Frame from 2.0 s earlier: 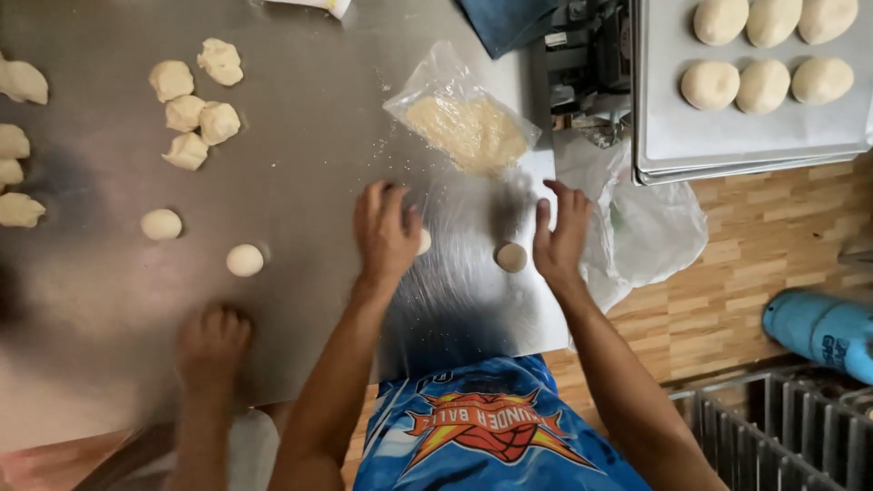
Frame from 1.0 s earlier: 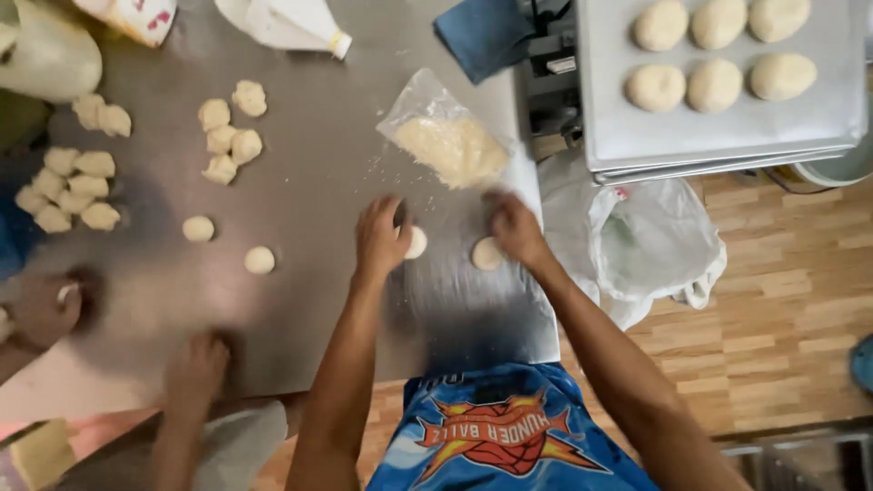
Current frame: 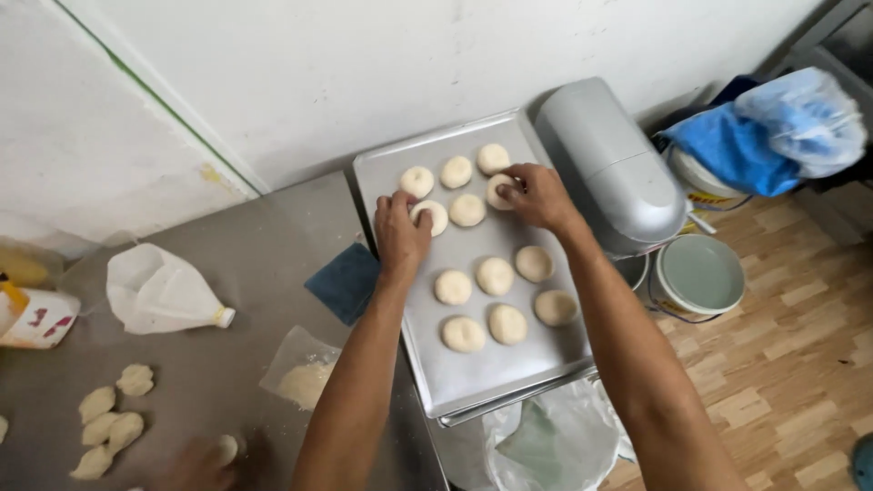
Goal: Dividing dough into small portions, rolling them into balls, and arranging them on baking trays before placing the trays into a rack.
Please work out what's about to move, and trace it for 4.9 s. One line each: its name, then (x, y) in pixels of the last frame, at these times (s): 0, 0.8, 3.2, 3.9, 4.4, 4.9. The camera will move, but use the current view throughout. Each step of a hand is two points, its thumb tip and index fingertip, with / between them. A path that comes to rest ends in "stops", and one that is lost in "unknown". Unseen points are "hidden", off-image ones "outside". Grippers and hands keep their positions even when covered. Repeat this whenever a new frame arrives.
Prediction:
metal baking tray with dough balls: (477, 266) (477, 266) outside hidden hidden hidden
round dough ball: (502, 191) (517, 203) hidden hidden hidden hidden
left hand: (426, 214)/(414, 203) (420, 349)/(407, 348) unknown
right hand: (504, 188)/(502, 172) (605, 283)/(612, 255) outside unknown

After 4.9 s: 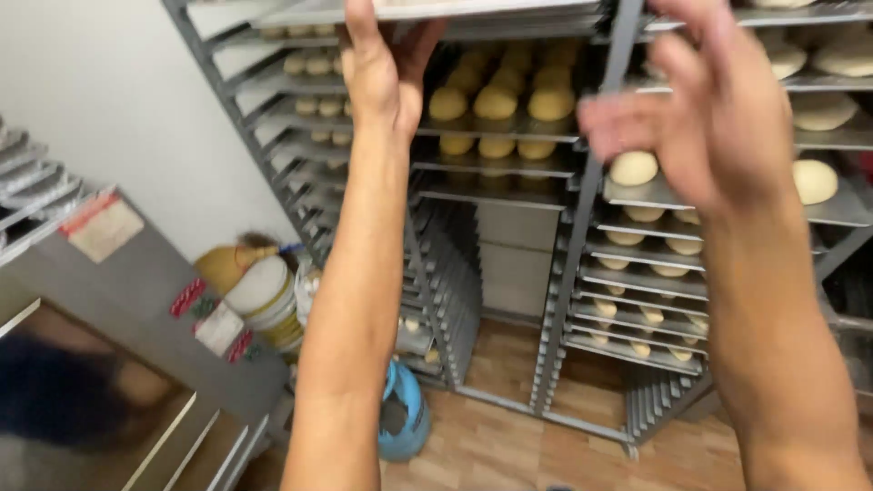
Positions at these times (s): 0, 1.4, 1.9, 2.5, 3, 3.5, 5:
metal baking tray with dough balls: (436, 11) outside outside hidden hidden hidden hidden
left hand: (355, 4)/outside (583, 41)/outside (578, 45)/outside (867, 410)/outside outside unknown

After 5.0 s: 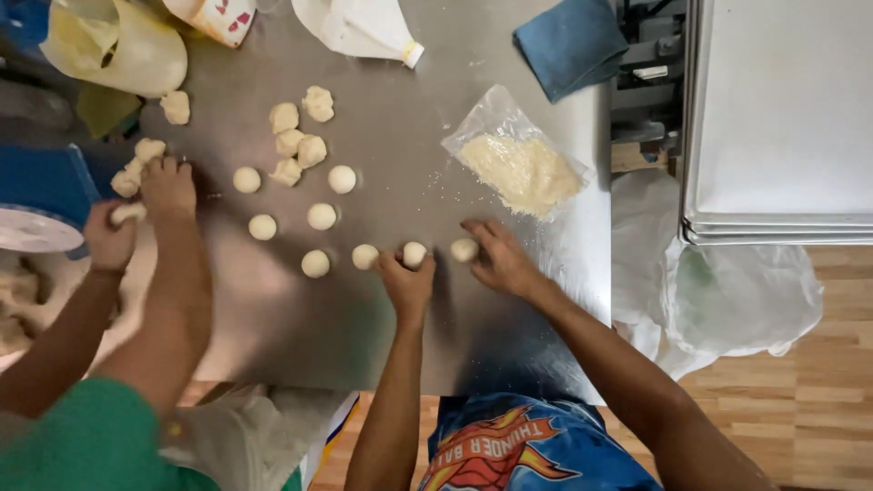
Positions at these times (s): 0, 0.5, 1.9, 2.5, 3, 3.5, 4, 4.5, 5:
round dough ball: (413, 254) (449, 225) (465, 312) (469, 306) (473, 301) (823, 182) outside outside (860, 130)
round dough ball: (465, 250) (524, 238) (538, 334) (537, 321) (536, 313) (819, 352) outside (865, 48) outside
left hand: (430, 256)/(402, 255) (455, 231)/(434, 212) (476, 320)/(469, 288) (487, 279)/(469, 254) (473, 296)/(468, 276) (817, 194)/(817, 152) outside outside/(872, 62) outside/(854, 56)
right hand: (471, 261)/(461, 223) (510, 263)/(511, 228) (528, 331)/(543, 292) (497, 260)/(508, 237) (536, 312)/(537, 290) (772, 351)/(789, 330) outside outside outside

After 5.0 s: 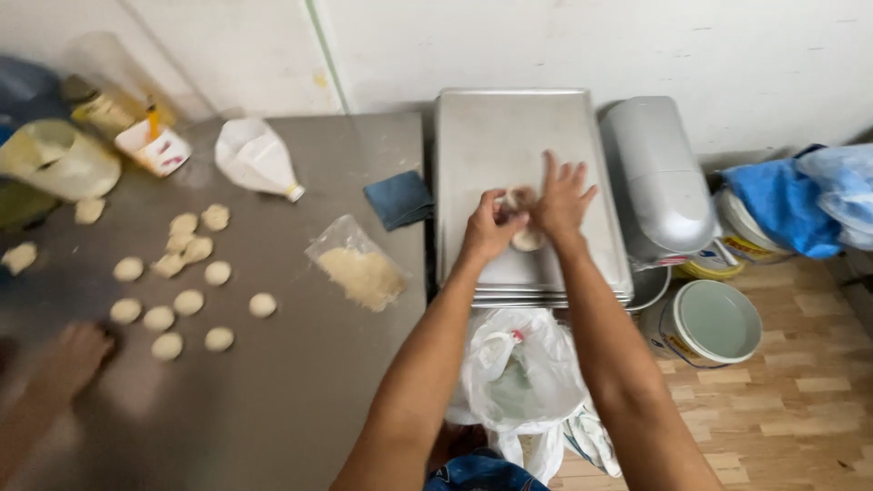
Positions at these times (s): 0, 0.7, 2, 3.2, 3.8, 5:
round dough ball: (220, 338) (221, 336) (312, 333) (302, 345) (367, 271) (516, 139)
round dough ball: (262, 304) (243, 300) (363, 346) (349, 346) (369, 339) (523, 95)
left hand: (518, 219)/(500, 196) (216, 339)/(202, 321) (296, 322)/(307, 309) (292, 291)/(303, 291) (354, 265)/(354, 260) (521, 161)/(521, 133)
right hand: (523, 187)/(550, 153) (240, 301)/(246, 282) (350, 345)/(363, 331) (368, 307)/(362, 295) (368, 347)/(373, 335) (522, 96)/(531, 92)

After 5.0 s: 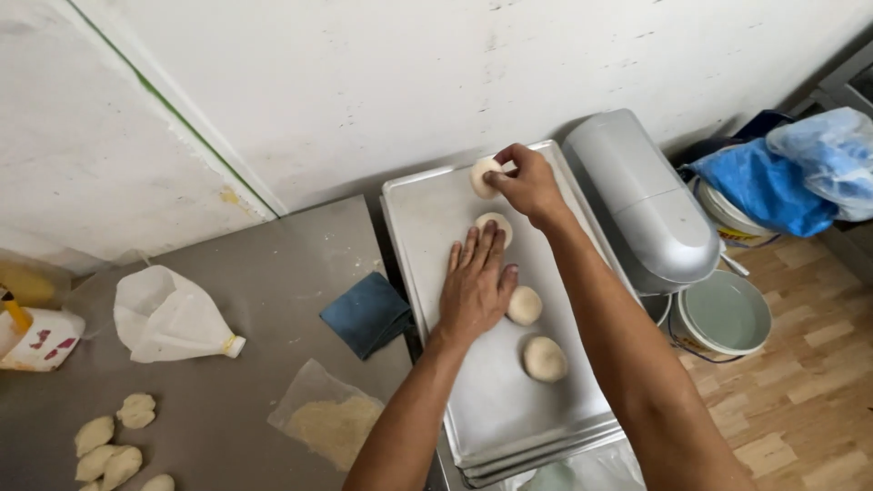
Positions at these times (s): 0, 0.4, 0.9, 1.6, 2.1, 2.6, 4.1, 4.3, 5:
round dough ball: (487, 176) (478, 195) stops
left hand: (514, 270)/(502, 231) (514, 265)/(499, 228) (522, 222)/(496, 183) (294, 478)/(309, 479) outside outside outside outside outside
right hand: (487, 179)/(496, 168) (475, 192)/(486, 182) (587, 250)/(574, 230) outside outside outside outside outside outside

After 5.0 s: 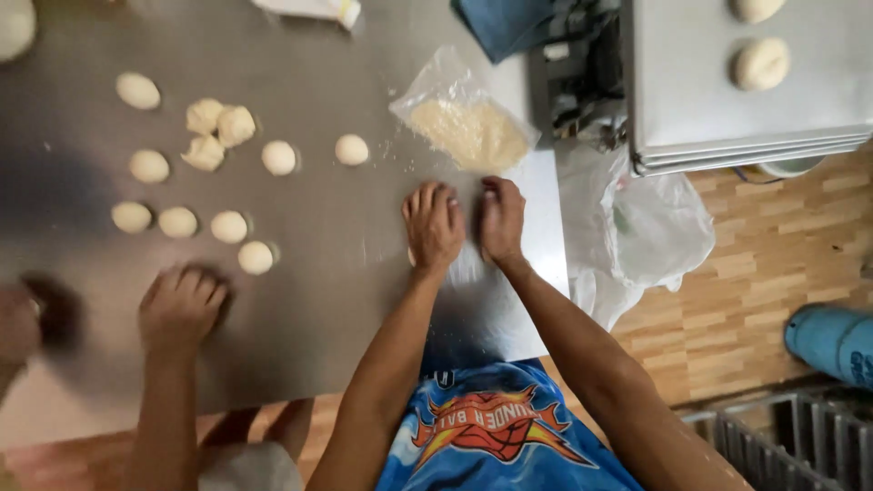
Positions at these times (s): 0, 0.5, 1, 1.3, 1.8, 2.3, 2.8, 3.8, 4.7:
round dough ball: (413, 255) (441, 262) outside outside outside stops
round dough ball: (508, 268) (510, 273) outside outside outside outside outside stops
round dough ball: (278, 158) (278, 158) (278, 158) (278, 158) (278, 158) (278, 158) (278, 158) (293, 173) (487, 184)
round dough ball: (352, 150) (352, 150) (352, 150) (352, 150) (352, 150) (352, 150) (352, 150) hidden (536, 186)
left hand: (454, 200)/(452, 195) (445, 260)/(438, 255) outside outside outside outside outside (310, 172)/(282, 171) (495, 199)/(491, 171)
right hand: (491, 195)/(486, 181) (515, 278)/(515, 266) outside outside outside outside outside (369, 187)/(363, 157) (520, 193)/(540, 185)

